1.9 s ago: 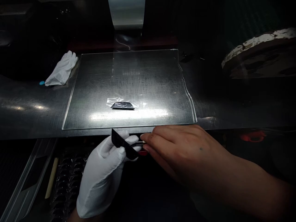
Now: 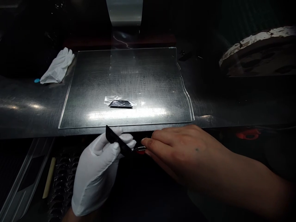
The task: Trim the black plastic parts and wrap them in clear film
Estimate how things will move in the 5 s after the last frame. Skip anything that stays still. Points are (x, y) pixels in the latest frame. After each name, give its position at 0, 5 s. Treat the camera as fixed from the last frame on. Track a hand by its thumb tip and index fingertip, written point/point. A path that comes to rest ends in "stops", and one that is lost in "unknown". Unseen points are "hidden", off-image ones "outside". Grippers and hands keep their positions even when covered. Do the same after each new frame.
black plastic part: (119, 142) (185, 162)
slim trimming knife: (142, 148) (239, 92)
red-handled cutting pliers: (248, 134) (263, 144)
left hand: (118, 139)/(118, 130) (177, 155)/(175, 150)
right hand: (155, 151)/(149, 152) (261, 140)/(255, 138)

